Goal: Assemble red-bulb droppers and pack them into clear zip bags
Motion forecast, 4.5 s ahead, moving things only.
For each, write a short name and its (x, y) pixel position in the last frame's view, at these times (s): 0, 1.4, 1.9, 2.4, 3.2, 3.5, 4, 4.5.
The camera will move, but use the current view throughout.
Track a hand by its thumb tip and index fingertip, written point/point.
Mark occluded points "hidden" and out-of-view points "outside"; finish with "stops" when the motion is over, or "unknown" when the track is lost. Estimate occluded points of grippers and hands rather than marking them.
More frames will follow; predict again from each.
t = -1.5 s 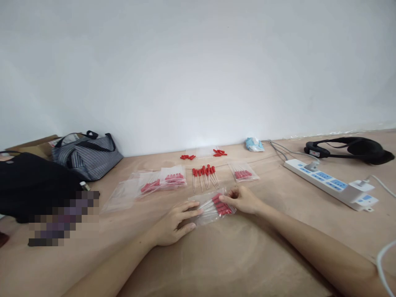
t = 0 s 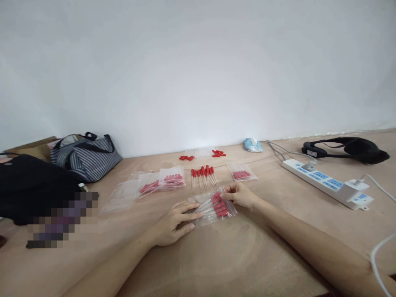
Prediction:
clear zip bag of droppers: (212, 207) (235, 178) (232, 175) stops
clear zip bag: (121, 195) hidden (174, 188) (208, 212) (209, 212) (209, 211) (205, 210) (201, 211)
red-bulb dropper: (214, 177) (214, 177) (214, 177) (214, 175) (229, 188) (220, 195) (213, 203) (207, 210)
right hand: (219, 197)/(224, 198) (241, 175)/(250, 173) (226, 182)/(222, 181) (213, 178)/(211, 177) (227, 184)/(234, 172) (225, 186)/(228, 188) (219, 206)/(221, 199) (220, 212)/(221, 207)

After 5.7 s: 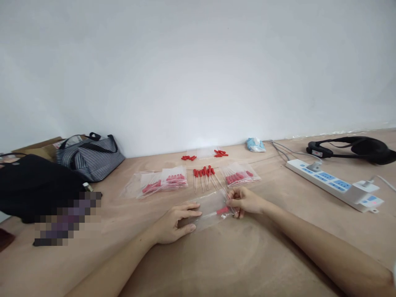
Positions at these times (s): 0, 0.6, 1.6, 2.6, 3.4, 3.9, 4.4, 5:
red-bulb dropper: (215, 177) (215, 176) (230, 189) (214, 209) (211, 209) (211, 209) (211, 209) hidden
red-bulb dropper: (211, 175) (211, 175) (211, 175) (211, 175) (212, 173) (228, 174) (232, 184) (217, 204)
left hand: (195, 227)/(203, 216) (194, 228)/(203, 216) (193, 228)/(201, 208) (194, 228)/(203, 211) (194, 229)/(203, 214) (193, 230)/(203, 214) (193, 229)/(202, 207) (193, 229)/(200, 205)
right hand: (224, 203)/(230, 202) (216, 176)/(217, 171) (232, 182)/(236, 182) (224, 216)/(223, 207) (206, 169)/(209, 173) (229, 162)/(230, 159) (235, 177)/(241, 177) (220, 200)/(225, 199)

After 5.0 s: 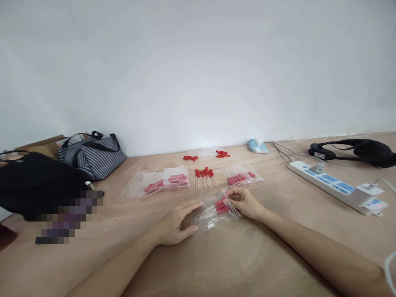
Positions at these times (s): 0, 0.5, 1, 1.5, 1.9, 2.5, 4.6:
red-bulb dropper: (220, 204) (211, 206) (211, 206) (211, 206) (211, 206) hidden hidden
red-bulb dropper: (213, 178) (213, 178) (224, 178) (236, 178) (236, 188) (237, 188) (210, 203)
right hand: (223, 201)/(227, 200) (229, 191)/(227, 193) unknown

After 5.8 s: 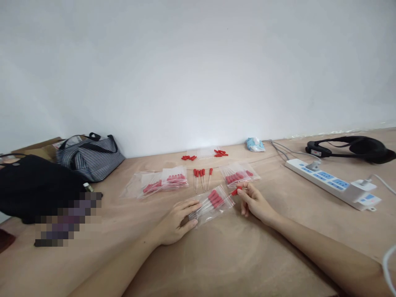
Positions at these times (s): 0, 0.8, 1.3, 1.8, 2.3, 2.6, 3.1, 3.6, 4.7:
clear zip bag: (211, 205) (211, 206) (211, 206) (213, 208) (235, 167) (241, 172) stops
clear zip bag: (131, 189) (131, 189) (131, 189) (131, 189) (131, 189) (131, 189) (130, 185) hidden (203, 209)
red-bulb dropper: (228, 197) (218, 204) (214, 210) hidden hidden hidden hidden hidden hidden
red-bulb dropper: (209, 177) (209, 177) (209, 177) (209, 177) (209, 177) (209, 177) (206, 173) (210, 174) (221, 174)
red-bulb dropper: (204, 178) (204, 178) (204, 178) (204, 178) (204, 178) (204, 178) (203, 174) (207, 176) (220, 176)
red-bulb dropper: hidden (202, 179) (202, 179) (202, 179) (202, 179) (202, 179) (201, 176) (206, 177) (216, 178)
red-bulb dropper: (197, 179) (197, 179) (197, 179) (197, 179) (197, 179) (197, 179) (198, 177) (204, 177) (212, 179)
red-bulb dropper: (195, 179) (195, 179) (195, 179) (195, 179) (195, 179) (195, 179) (195, 178) (202, 177) (208, 179)
left hand: (195, 222)/(203, 206) (196, 221)/(203, 206) (196, 223)/(204, 208) (197, 226)/(206, 209) (192, 212)/(198, 200) (189, 206)/(193, 197) (133, 184)/(122, 186) unknown
right hand: (237, 189)/(238, 189) (223, 202)/(227, 204) (227, 201)/(230, 192) (218, 200)/(224, 200) (241, 161)/(243, 163) (248, 173)/(254, 177) (197, 189)/(196, 182) (205, 184)/(200, 183) (218, 169)/(218, 170)

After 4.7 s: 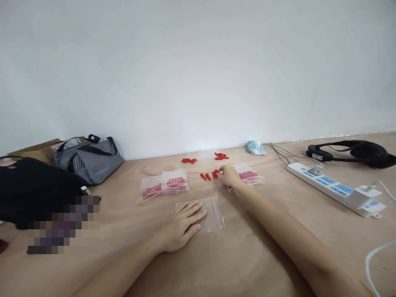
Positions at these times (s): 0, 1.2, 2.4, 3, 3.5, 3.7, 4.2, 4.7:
red-bulb dropper: (222, 177) (231, 194) (210, 216) (211, 216) (211, 216) (211, 216) (211, 216) hidden
red-bulb dropper: (220, 179) (220, 179) (220, 179) (222, 179) (221, 173) (235, 168) (237, 192) (221, 205)
left hand: (199, 226)/(208, 212) (194, 228)/(201, 208) (199, 228)/(204, 205) (194, 229)/(201, 217) (193, 231)/(201, 217) (194, 231)/(201, 217) (194, 231)/(201, 216) (194, 231)/(200, 207)
right hand: (219, 173)/(219, 173) (237, 181)/(239, 181) (219, 213)/(225, 212) (222, 174)/(223, 174) (218, 171)/(217, 171) (231, 163)/(231, 166) (240, 184)/(244, 180) (225, 205)/(229, 201)

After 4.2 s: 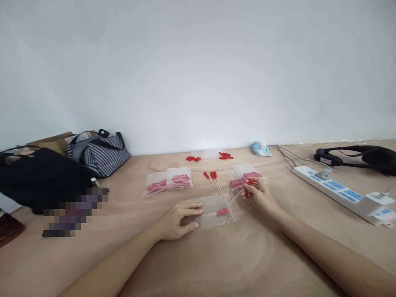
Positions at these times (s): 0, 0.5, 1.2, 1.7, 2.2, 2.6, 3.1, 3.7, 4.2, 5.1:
red-bulb dropper: (241, 191) (224, 203) (214, 218) (216, 219) (216, 219) hidden hidden hidden hidden hidden
red-bulb dropper: (218, 181) (218, 181) (218, 181) (217, 177) (225, 175) (239, 190) (223, 203) (213, 208) (213, 208) hidden
red-bulb dropper: (216, 181) (216, 181) (216, 181) (216, 181) (216, 181) (216, 181) (216, 181) (216, 181) (221, 174) (234, 191)
left hand: (197, 227)/(204, 213) (197, 226)/(204, 204) (197, 226)/(205, 206) (195, 222)/(205, 213) (195, 223)/(204, 213) (195, 223)/(204, 211) (195, 224)/(203, 204) (197, 224)/(205, 211) stops
right hand: (244, 184)/(248, 180) (228, 203)/(232, 200) (222, 204)/(230, 215) (216, 177)/(217, 176) (225, 172)/(224, 164) (242, 184)/(246, 176) (226, 203)/(228, 202) (222, 180)/(220, 178) (220, 171)/(218, 167) (238, 187)/(243, 185)

